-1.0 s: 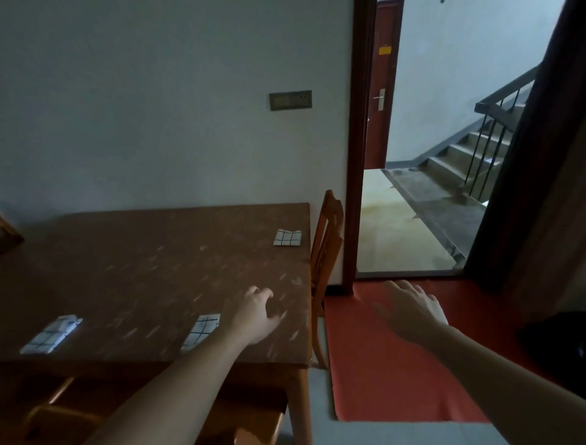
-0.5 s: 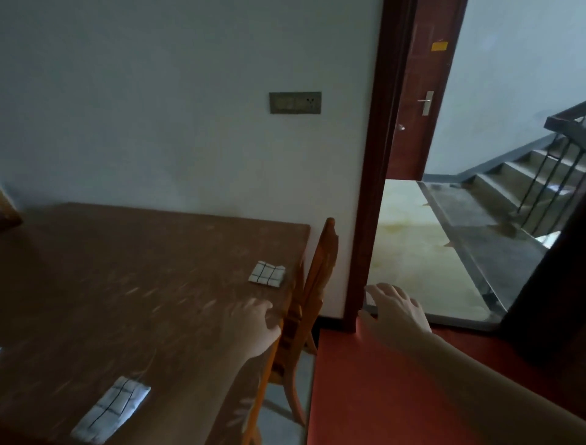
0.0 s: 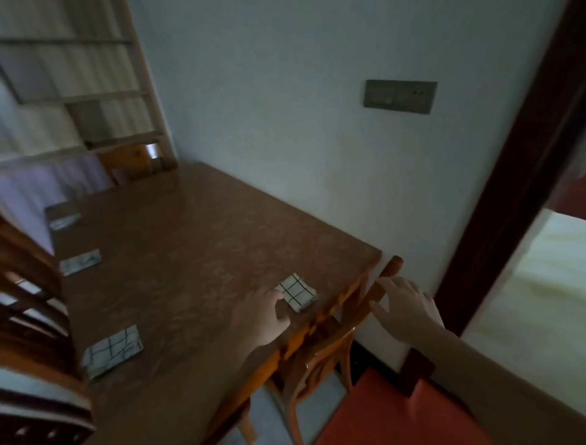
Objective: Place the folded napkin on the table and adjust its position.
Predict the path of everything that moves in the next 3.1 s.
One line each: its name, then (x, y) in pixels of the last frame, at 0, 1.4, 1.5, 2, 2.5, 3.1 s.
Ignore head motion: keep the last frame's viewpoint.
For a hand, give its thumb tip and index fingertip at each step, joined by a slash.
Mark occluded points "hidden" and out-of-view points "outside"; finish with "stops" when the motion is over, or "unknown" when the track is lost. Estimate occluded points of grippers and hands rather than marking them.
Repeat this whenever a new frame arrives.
left hand: (290, 314)/(284, 294) (298, 305)/(299, 309) (298, 304)/(298, 308) (294, 304)/(299, 316) (294, 300)/(299, 318) (297, 308)/(301, 314)
right hand: (370, 297)/(374, 277) (309, 288)/(311, 291) (310, 288)/(311, 291) (313, 292)/(313, 295) stops

